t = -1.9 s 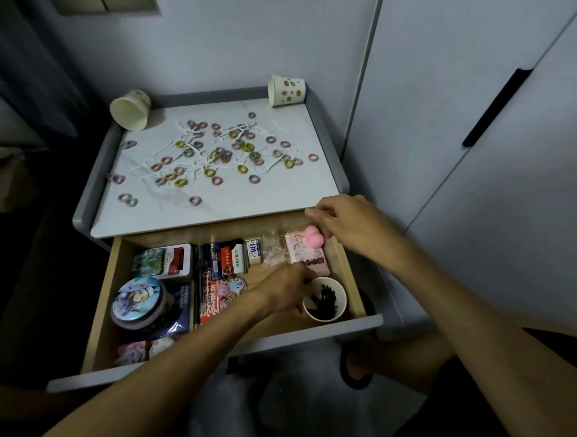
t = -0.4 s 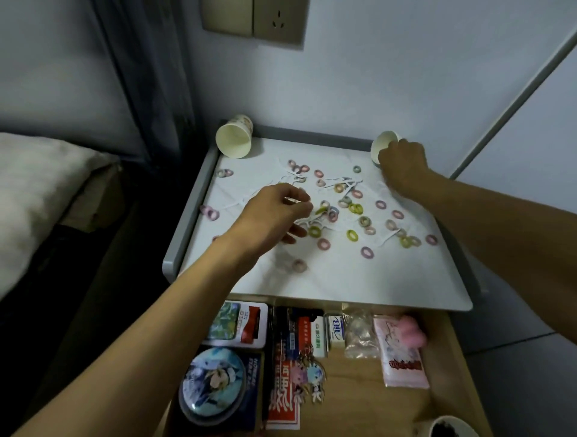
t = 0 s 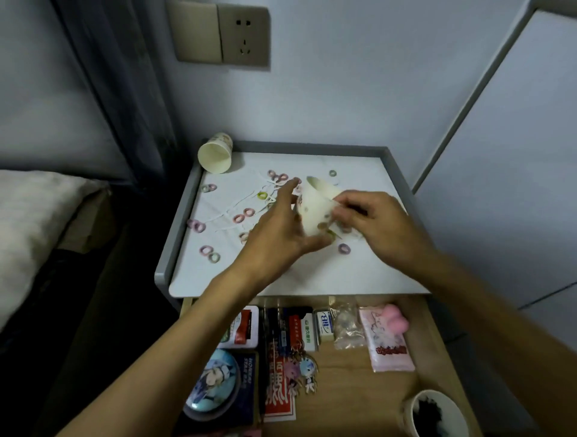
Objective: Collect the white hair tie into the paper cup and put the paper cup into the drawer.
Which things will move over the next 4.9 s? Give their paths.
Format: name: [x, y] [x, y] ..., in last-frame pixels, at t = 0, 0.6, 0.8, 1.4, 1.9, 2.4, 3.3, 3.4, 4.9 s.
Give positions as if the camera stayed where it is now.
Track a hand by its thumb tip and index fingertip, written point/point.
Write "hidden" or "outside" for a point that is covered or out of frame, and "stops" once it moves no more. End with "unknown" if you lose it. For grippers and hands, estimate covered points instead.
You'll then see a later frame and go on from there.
patterned white paper cup: [316, 206] [328, 234] [329, 234] [329, 233] [330, 233] [331, 240] [293, 213] [285, 210] [277, 200]
white floss pick: hidden hidden [373, 225] [368, 220] [370, 210] hidden hidden hidden hidden
white floss pick: hidden hidden hidden hidden hidden hidden [333, 224] [323, 228] [335, 209]
left hand: [335, 239]/[303, 178] [341, 262]/[316, 201] [340, 261]/[316, 203] [337, 260]/[315, 201] [339, 260]/[316, 202] [342, 270]/[322, 207] [311, 239]/[279, 185] [308, 236]/[275, 184] [307, 223]/[271, 171]
right hand: [331, 212]/[326, 219] [391, 229]/[378, 221] [382, 227]/[378, 225] [387, 220]/[386, 221] [387, 211]/[382, 207] [332, 242]/[321, 235] [345, 227]/[343, 226] [340, 231]/[339, 233] [344, 214]/[344, 210]

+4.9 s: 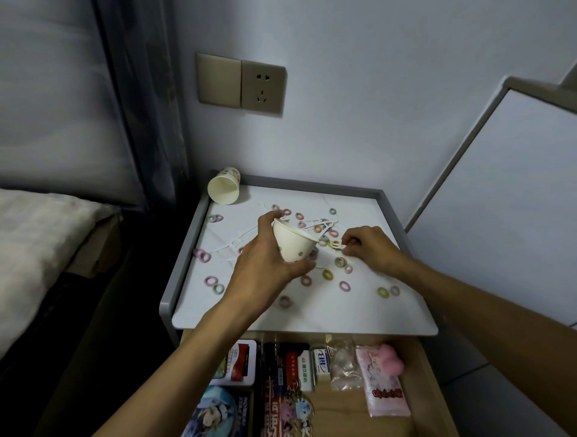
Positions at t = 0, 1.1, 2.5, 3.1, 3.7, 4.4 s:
white floss pick: hidden hidden [346, 228] [352, 231] [353, 230] [321, 205]
left hand: [315, 262]/[283, 211] [310, 277]/[285, 215] [319, 258]/[288, 211] stops
right hand: [344, 251]/[343, 247] [301, 244]/[292, 242] [349, 234]/[362, 238] [352, 238]/[367, 232] [360, 234]/[367, 238] [322, 210]/[313, 209]

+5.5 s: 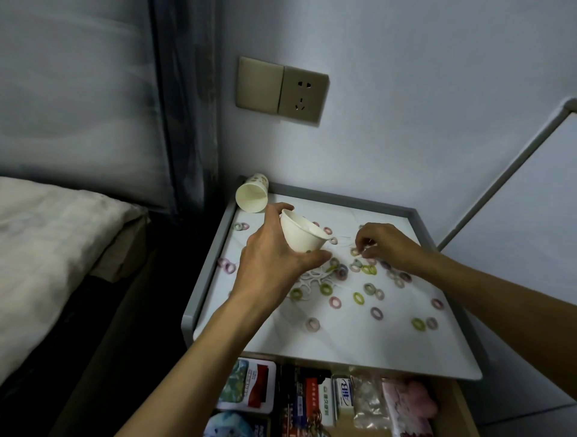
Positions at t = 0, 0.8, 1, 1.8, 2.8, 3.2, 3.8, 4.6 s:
small bunch of white floss picks: [359, 248] [353, 245] [355, 245] [341, 238] hidden hidden hidden hidden
left hand: [331, 253]/[295, 205] [329, 253]/[291, 205] [331, 255]/[294, 207] [326, 256]/[288, 209] [340, 261]/[302, 208] [321, 270]/[294, 216] [320, 269]/[294, 214] [316, 265]/[286, 218]
right hand: [365, 258]/[361, 254] [361, 246]/[359, 245] [361, 252]/[361, 249] [346, 238]/[348, 237] [350, 223]/[346, 222] [339, 249]/[340, 248] [346, 213]/[345, 214] [333, 276]/[330, 268]

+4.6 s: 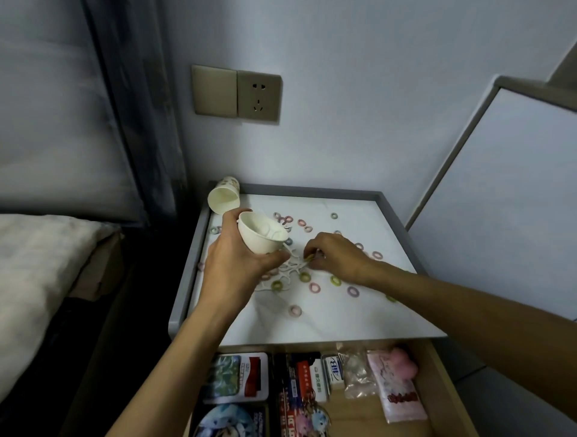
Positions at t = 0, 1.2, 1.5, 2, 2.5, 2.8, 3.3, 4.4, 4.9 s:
patterned white paper cup: [261, 233] [252, 226] [250, 225] [249, 225] [250, 223] [254, 225] [253, 229] [266, 260] [261, 280]
white floss pick: [303, 263] [304, 259] [286, 258] [288, 260] [290, 258] [294, 258] [295, 254] [271, 242] hidden
left hand: [286, 255]/[254, 215] [280, 244]/[244, 209] [278, 243]/[242, 209] [277, 242]/[241, 207] [280, 241]/[241, 205] [281, 243]/[244, 206] [280, 246]/[244, 210] [292, 283]/[259, 239] [289, 309]/[254, 264]
right hand: [309, 264]/[305, 257] [311, 253]/[313, 251] [289, 264]/[288, 254] [294, 265]/[293, 257] [298, 267]/[296, 251] [302, 266]/[302, 257] [309, 250]/[311, 249] [265, 254]/[256, 245] [302, 421]/[293, 415]

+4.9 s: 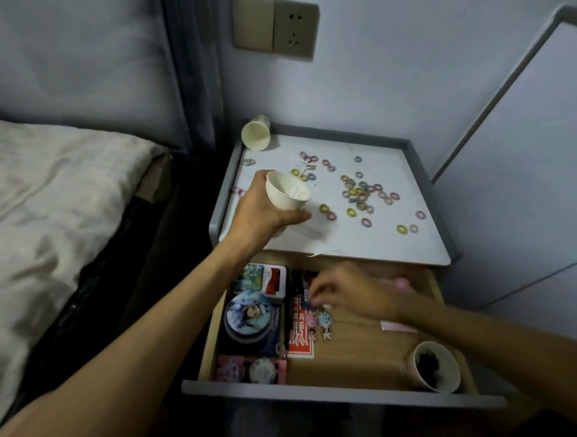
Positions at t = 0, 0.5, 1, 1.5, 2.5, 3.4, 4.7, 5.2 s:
patterned white paper cup: [287, 191] [286, 193] [282, 187] [277, 175] [281, 165] [259, 155] stops
white floss pick: [281, 348] [279, 350] [325, 253] hidden hidden hidden hidden hidden
left hand: [308, 215]/[281, 178] [307, 215]/[280, 179] [305, 208]/[277, 173] [299, 194]/[269, 162] [305, 184]/[276, 155] [286, 170]/[254, 143] stops
right hand: [311, 307]/[305, 303] [278, 346]/[278, 340] [329, 247]/[323, 243] [322, 256]/[319, 247] [325, 209]/[325, 205] [316, 185]/[307, 179] [311, 177]/[307, 174] [309, 190]/[311, 184]

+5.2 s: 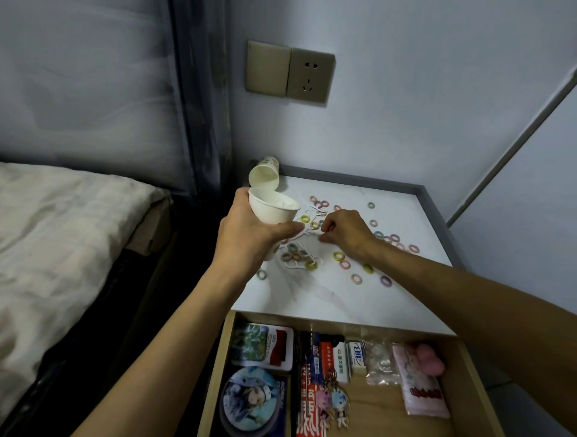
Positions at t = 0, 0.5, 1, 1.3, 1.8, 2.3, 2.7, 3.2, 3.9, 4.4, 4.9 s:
patterned white paper cup: [272, 206] [276, 209] [289, 218] [283, 210] [263, 197] [283, 202] [275, 198] [261, 190] [249, 189] [251, 190] [282, 203]
white floss pick: [314, 232] [323, 237] [308, 206] hidden hidden hidden hidden hidden hidden hidden hidden
white floss pick: hidden hidden hidden [320, 209] [311, 204] [341, 212] [316, 220] [321, 208] [294, 197] [300, 199] [285, 190]
left hand: [302, 224]/[266, 194] [305, 228]/[270, 197] [320, 239]/[287, 206] [311, 230]/[278, 198] [291, 215]/[259, 186] [310, 221]/[280, 191] [304, 215]/[271, 188] [294, 204]/[256, 182] [278, 200]/[241, 177] [281, 204]/[244, 181] [310, 221]/[279, 191]
right hand: [320, 239]/[322, 233] [331, 239]/[339, 238] [310, 211]/[304, 205] [313, 170]/[311, 169] [314, 213]/[314, 205] [347, 223]/[347, 219] [322, 226]/[322, 222] [326, 211]/[326, 209] [299, 200]/[308, 192] [309, 200]/[311, 198] [286, 188]/[275, 189]

